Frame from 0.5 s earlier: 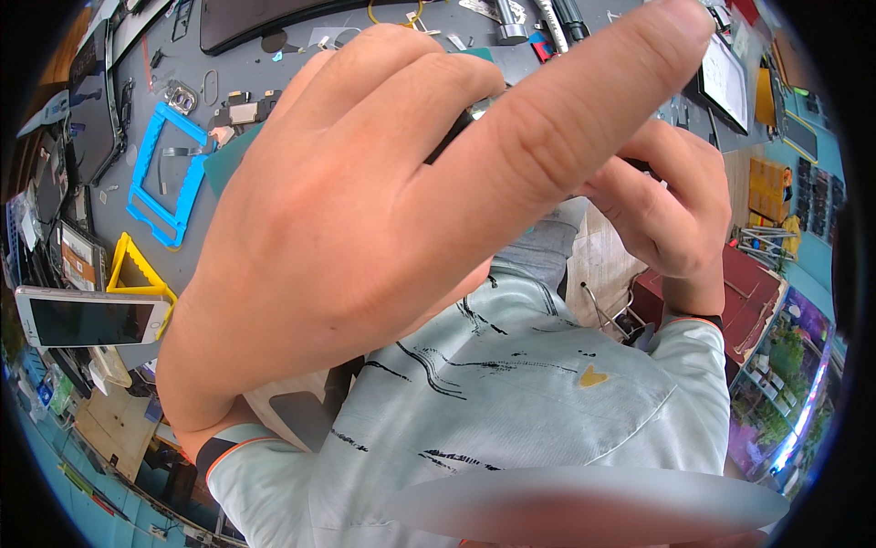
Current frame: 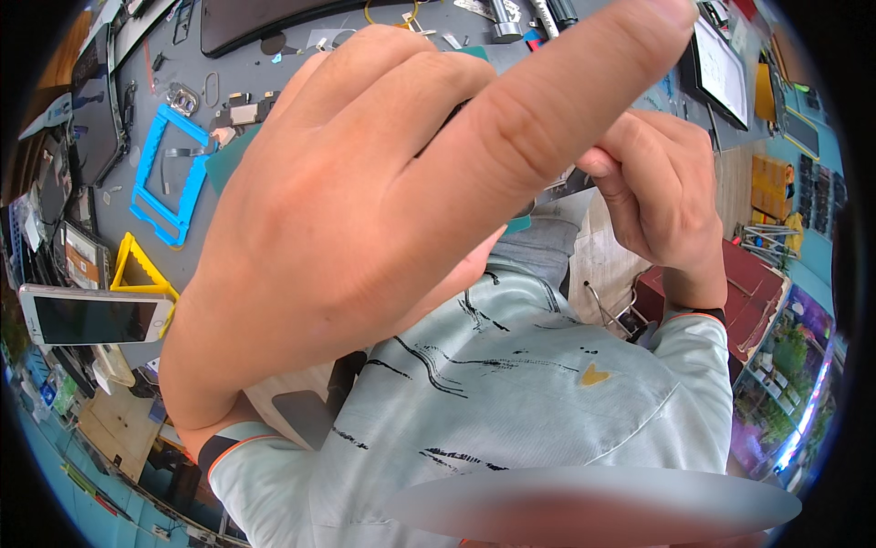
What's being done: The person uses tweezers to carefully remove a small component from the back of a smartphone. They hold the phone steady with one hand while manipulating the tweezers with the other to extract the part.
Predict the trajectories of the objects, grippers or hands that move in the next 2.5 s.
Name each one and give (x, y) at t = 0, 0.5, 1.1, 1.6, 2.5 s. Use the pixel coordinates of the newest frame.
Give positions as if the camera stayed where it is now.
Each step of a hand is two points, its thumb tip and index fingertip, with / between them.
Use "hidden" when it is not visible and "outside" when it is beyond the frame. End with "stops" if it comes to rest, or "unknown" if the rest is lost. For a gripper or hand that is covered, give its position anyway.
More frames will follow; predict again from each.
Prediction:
metal tweezers: (564, 177) (559, 184) (553, 193) stops
right hand: (558, 159)/(571, 137) (593, 119)/(579, 109) (564, 175)/(572, 142) (564, 175)/(572, 134) (557, 171)/(558, 131)

